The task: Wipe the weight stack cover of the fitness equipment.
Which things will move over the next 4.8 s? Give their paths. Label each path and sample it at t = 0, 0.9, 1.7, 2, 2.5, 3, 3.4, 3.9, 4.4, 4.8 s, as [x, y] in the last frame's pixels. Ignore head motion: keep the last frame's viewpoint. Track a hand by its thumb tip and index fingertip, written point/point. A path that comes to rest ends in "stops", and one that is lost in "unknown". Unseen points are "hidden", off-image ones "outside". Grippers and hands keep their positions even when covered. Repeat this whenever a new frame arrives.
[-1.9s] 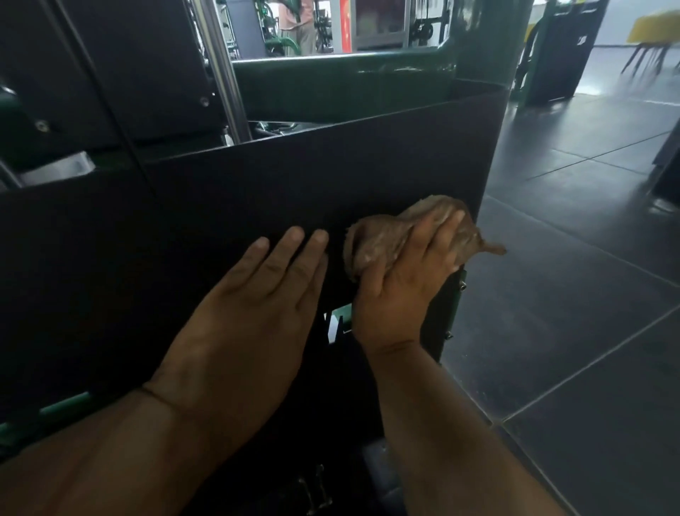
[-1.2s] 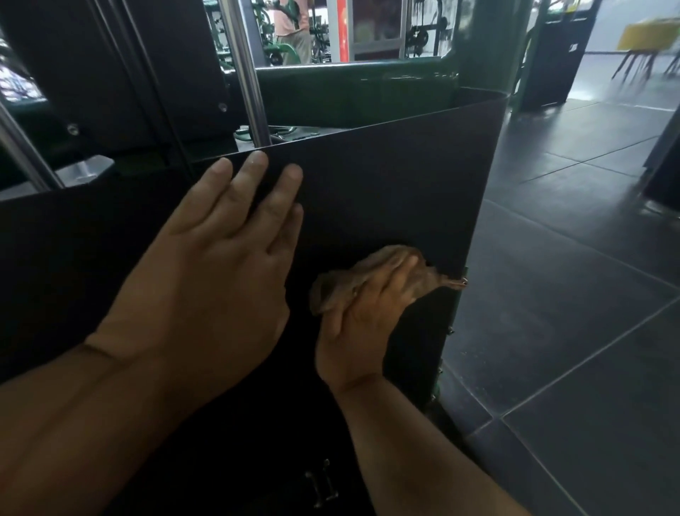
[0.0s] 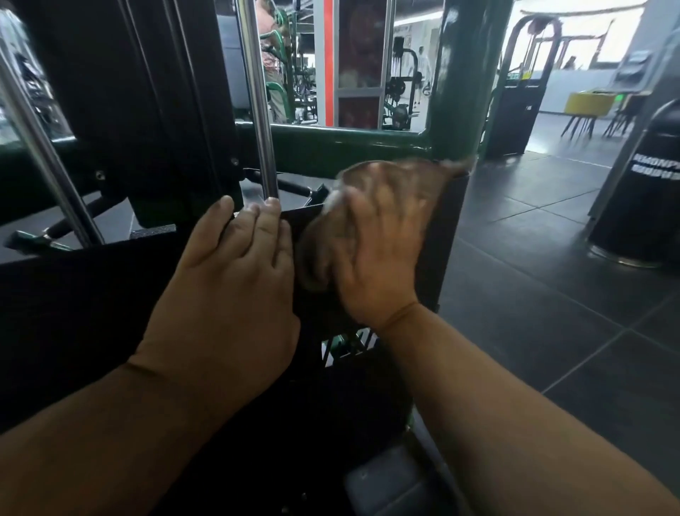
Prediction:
brown cleaning cloth: [372, 211] [405, 204] [445, 199] [426, 210] [320, 224] [301, 256] [271, 276] [243, 269] [252, 279] [156, 295]
left hand: [281, 293]/[263, 221] [291, 293]/[266, 218] [307, 277]/[264, 219] [288, 266]/[266, 207] [295, 262]/[266, 199] [235, 313]/[244, 283] [188, 218]/[199, 187] [172, 219]/[174, 225] [223, 228]/[227, 233] [103, 253]/[84, 273]
right hand: [341, 231]/[354, 181] [413, 163]/[419, 203] [447, 150]/[455, 183] [435, 166]/[441, 202] [320, 184]/[331, 220] [279, 199]/[306, 227] [236, 232]/[245, 239] [267, 236]/[266, 212] [251, 243]/[260, 243] [256, 222]/[257, 210]

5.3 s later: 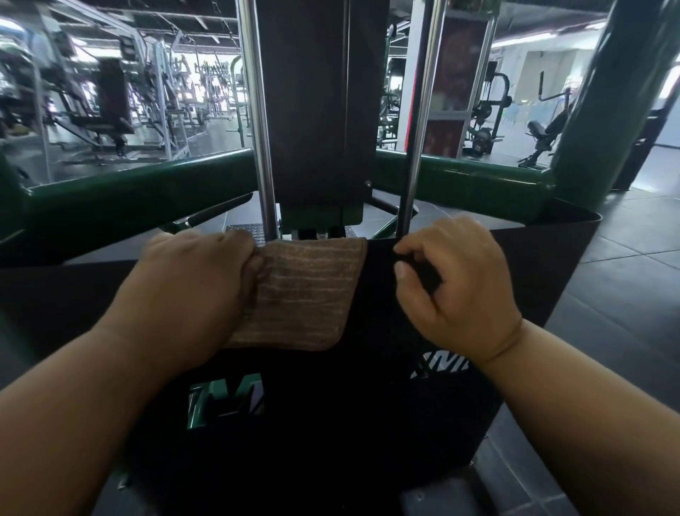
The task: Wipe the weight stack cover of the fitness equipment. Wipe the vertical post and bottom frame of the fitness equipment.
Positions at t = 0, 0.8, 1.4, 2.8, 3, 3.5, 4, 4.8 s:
brown cleaning cloth: [297, 294] [207, 299] [59, 313] [274, 269] [279, 229] [274, 276] [390, 144] outside
left hand: [260, 244]/[243, 269] [189, 251]/[171, 277] [11, 249]/[48, 276] [257, 315]/[265, 278] [260, 267]/[259, 233] [268, 277]/[259, 263] [422, 130]/[408, 79] [679, 114]/[655, 110]
right hand: [402, 258]/[404, 255] [241, 279]/[256, 263] [84, 270]/[96, 285] [284, 343]/[270, 307] [278, 303]/[276, 270] [278, 282]/[270, 264] [425, 175]/[440, 164] outside

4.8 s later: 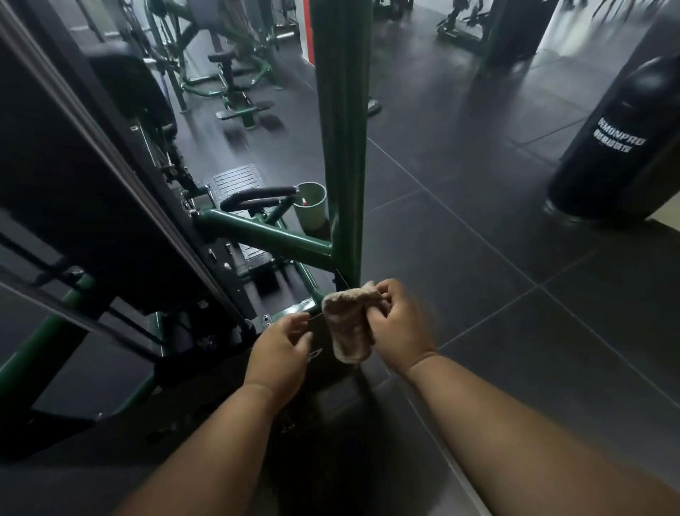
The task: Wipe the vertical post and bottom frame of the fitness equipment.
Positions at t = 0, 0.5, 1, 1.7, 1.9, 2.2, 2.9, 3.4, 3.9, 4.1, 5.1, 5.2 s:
brown cleaning cloth: [351, 319] [365, 254] [351, 265] [364, 255] [353, 259] [358, 252] [359, 172] [353, 85] [348, 113] [352, 76] outside outside
left hand: [308, 332]/[309, 317] [306, 296]/[302, 285] [341, 290]/[334, 285] [344, 240]/[362, 237] [352, 265]/[355, 241] [375, 242]/[353, 240] [375, 156]/[352, 162] [374, 69]/[351, 70] [365, 96]/[339, 96] [359, 63]/[350, 69] outside outside
right hand: [369, 308]/[368, 298] [379, 228]/[385, 237] [350, 242]/[360, 247] [375, 217]/[370, 220] [361, 202]/[357, 186] [372, 199]/[351, 183] [366, 110]/[353, 107] [352, 80]/[336, 88] [336, 66]/[334, 84] [343, 50]/[330, 78] outside outside

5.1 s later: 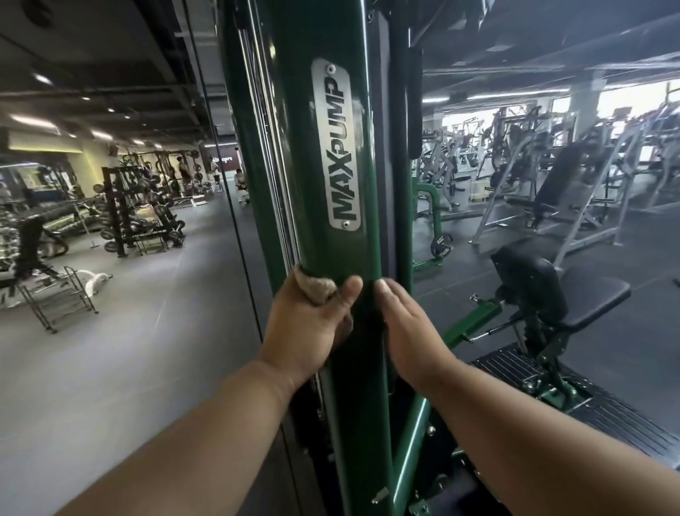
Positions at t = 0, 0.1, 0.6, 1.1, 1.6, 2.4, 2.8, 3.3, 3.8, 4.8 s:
brown cleaning cloth: [321, 296] [313, 244] [309, 230] [281, 26] outside outside [318, 16] outside outside outside
left hand: [356, 279]/[340, 269] [350, 226]/[338, 239] [352, 215]/[337, 208] outside/[297, 16] outside outside [378, 119]/[391, 88] outside outside outside
right hand: [376, 283]/[359, 290] [371, 255]/[349, 258] [378, 197]/[348, 206] [372, 196]/[342, 215] [368, 66]/[333, 117] [370, 70]/[335, 120] [368, 115]/[345, 112] outside outside outside

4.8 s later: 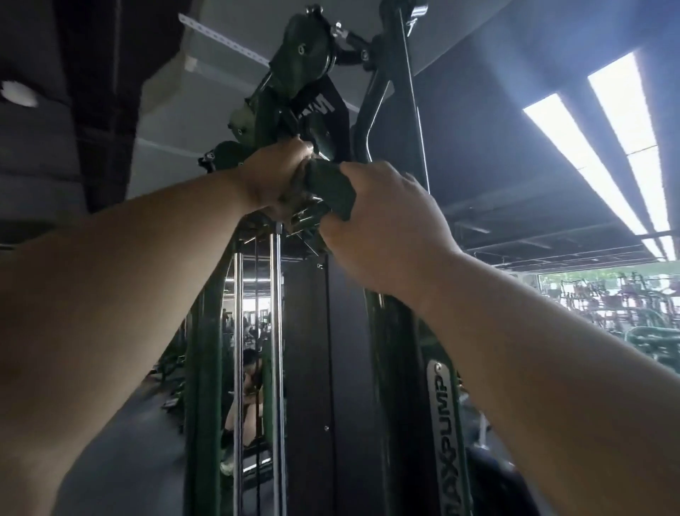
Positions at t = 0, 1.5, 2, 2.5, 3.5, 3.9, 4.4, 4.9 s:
brown cleaning cloth: [294, 191] [293, 188] [300, 184] [307, 180] [270, 213] [274, 220] [223, 201] [239, 224]
left hand: [310, 163]/[306, 178] [307, 147]/[302, 184] unknown
right hand: [329, 209]/[337, 175] [324, 194]/[348, 179] [333, 204]/[351, 153] [351, 200]/[350, 177] [306, 188]/[311, 160] [315, 194]/[313, 172] [291, 210]/[285, 160] [269, 213]/[274, 185]

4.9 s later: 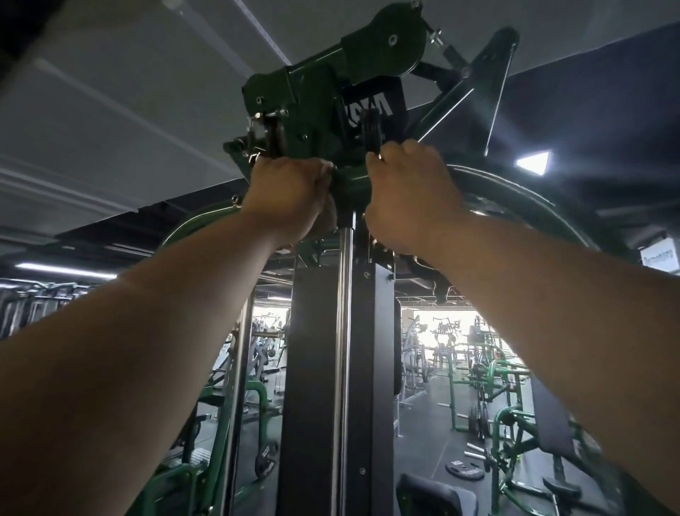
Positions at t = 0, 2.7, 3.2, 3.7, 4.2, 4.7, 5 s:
brown cleaning cloth: [322, 207] hidden [604, 479] outside outside outside outside
right hand: [381, 203]/[384, 172] [618, 225]/[577, 184] [633, 266]/[591, 240] [663, 375]/[666, 302] outside/[668, 436] outside outside

